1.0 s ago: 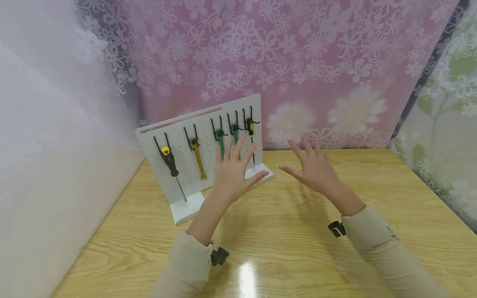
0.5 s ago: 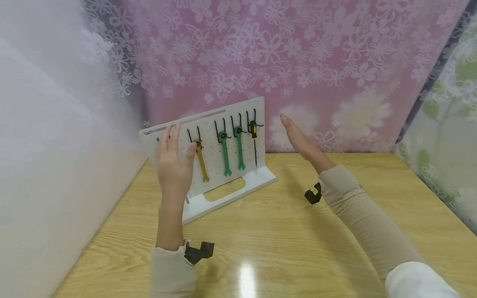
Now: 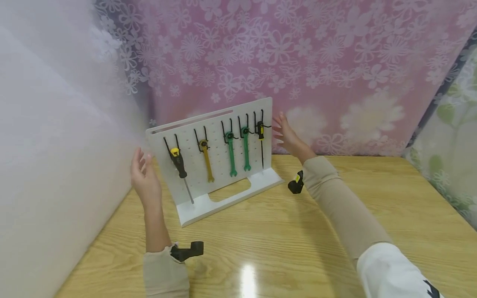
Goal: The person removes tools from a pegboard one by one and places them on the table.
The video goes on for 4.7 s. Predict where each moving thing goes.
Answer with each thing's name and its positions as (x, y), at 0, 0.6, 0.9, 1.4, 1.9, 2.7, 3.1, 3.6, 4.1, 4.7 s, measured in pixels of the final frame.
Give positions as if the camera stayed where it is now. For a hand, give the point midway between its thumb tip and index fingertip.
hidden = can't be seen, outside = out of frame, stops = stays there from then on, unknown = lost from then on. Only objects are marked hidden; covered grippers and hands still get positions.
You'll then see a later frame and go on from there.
left hand: (150, 150) (161, 155) (162, 154) (162, 152) (163, 151) (167, 148) (168, 145) stops
right hand: (282, 116) (277, 125) (278, 128) (280, 133) (285, 137) (292, 144) (294, 148) (296, 152) stops

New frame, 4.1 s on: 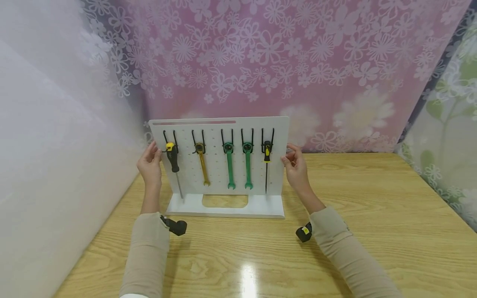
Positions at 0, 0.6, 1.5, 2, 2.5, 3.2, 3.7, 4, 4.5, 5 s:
left hand: (164, 145) (163, 145) (163, 146) (168, 155) (175, 158) (177, 159) (178, 159) (177, 159) (175, 161) (172, 162)
right hand: (288, 151) (288, 150) (290, 152) (285, 155) (222, 175) (190, 193) (195, 194) (194, 195) (193, 196) (189, 195)

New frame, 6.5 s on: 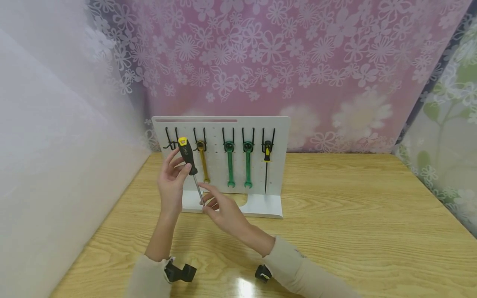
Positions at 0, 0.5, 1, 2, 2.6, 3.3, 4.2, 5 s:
large black and yellow screwdriver: (192, 170) (220, 171) (246, 173) (295, 180) (297, 185) (297, 196) (293, 204) (293, 208)
left hand: (191, 157) (219, 157) (246, 159) (298, 166) (300, 170) (299, 180) (294, 190) (294, 195)
right hand: (206, 195) (228, 196) (251, 197) (297, 202) (302, 206) (304, 213) (300, 219) (300, 221)

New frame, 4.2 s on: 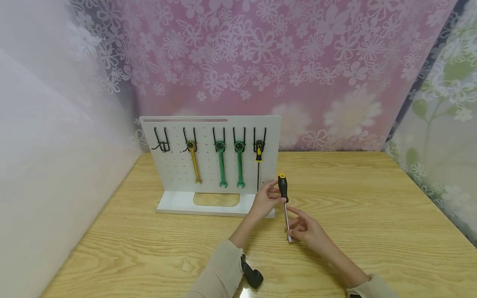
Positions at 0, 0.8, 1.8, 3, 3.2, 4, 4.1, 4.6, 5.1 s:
left hand: (287, 189) (286, 194) stops

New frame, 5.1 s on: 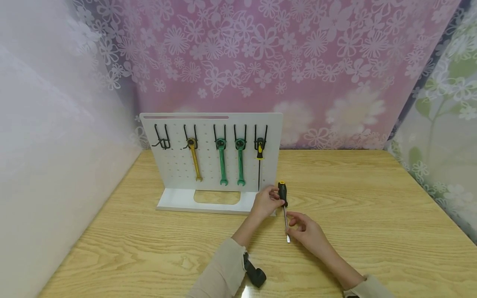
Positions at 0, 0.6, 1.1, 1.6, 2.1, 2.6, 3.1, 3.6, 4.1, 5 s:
left hand: (286, 195) (285, 194) (287, 194) (285, 190) (272, 180) (237, 167) (200, 163) (197, 160) (201, 159) (201, 163)
right hand: (291, 221) (292, 219) (293, 217) (292, 210) (282, 196) (255, 188) (227, 183) (212, 174) (207, 177) (206, 184)

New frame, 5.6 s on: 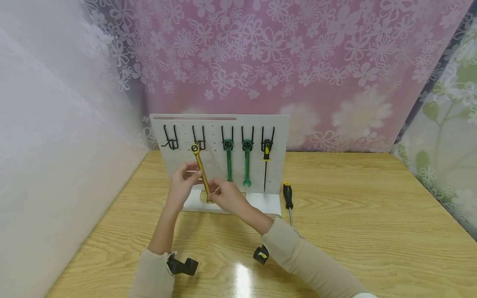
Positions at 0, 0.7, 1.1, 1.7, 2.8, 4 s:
gold combination wrench: (203, 173) (205, 175) (222, 175) (252, 182) (287, 193) (301, 201)
left hand: (206, 168) (209, 170) (226, 171) (256, 177) (291, 187) (304, 192)
right hand: (213, 192) (215, 195) (230, 197) (258, 203) (292, 211) (307, 216)

